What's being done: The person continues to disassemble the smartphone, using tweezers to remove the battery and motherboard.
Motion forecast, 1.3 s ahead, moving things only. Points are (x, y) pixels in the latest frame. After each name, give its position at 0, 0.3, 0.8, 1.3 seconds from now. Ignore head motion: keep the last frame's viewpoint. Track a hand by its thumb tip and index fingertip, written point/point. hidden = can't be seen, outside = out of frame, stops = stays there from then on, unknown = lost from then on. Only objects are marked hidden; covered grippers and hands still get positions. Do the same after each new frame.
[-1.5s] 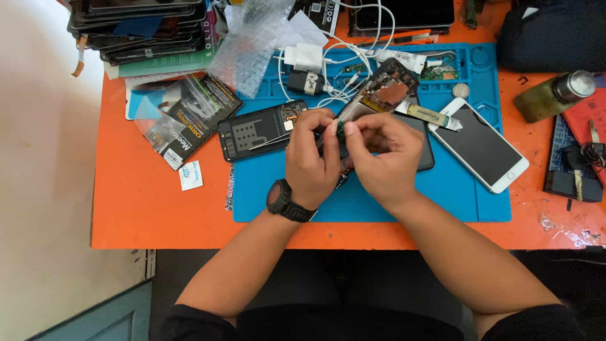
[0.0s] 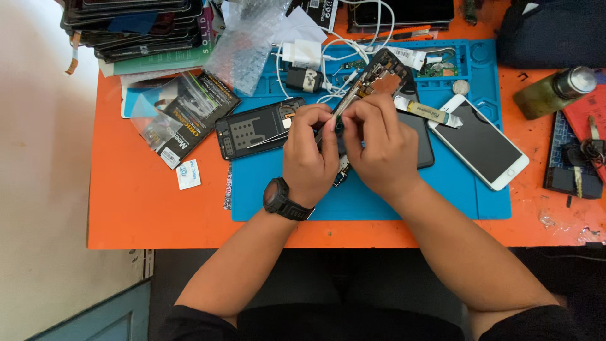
opened smartphone chassis with battery and motherboard: (360, 114) (357, 113) (351, 111) (346, 110)
left hand: (329, 119)/(331, 116) (322, 118)/(324, 115) (310, 113)/(318, 111) (317, 109)/(327, 89)
right hand: (349, 114)/(347, 113) (348, 113)/(339, 106) (343, 121)/(337, 119) (340, 122)/(338, 121)

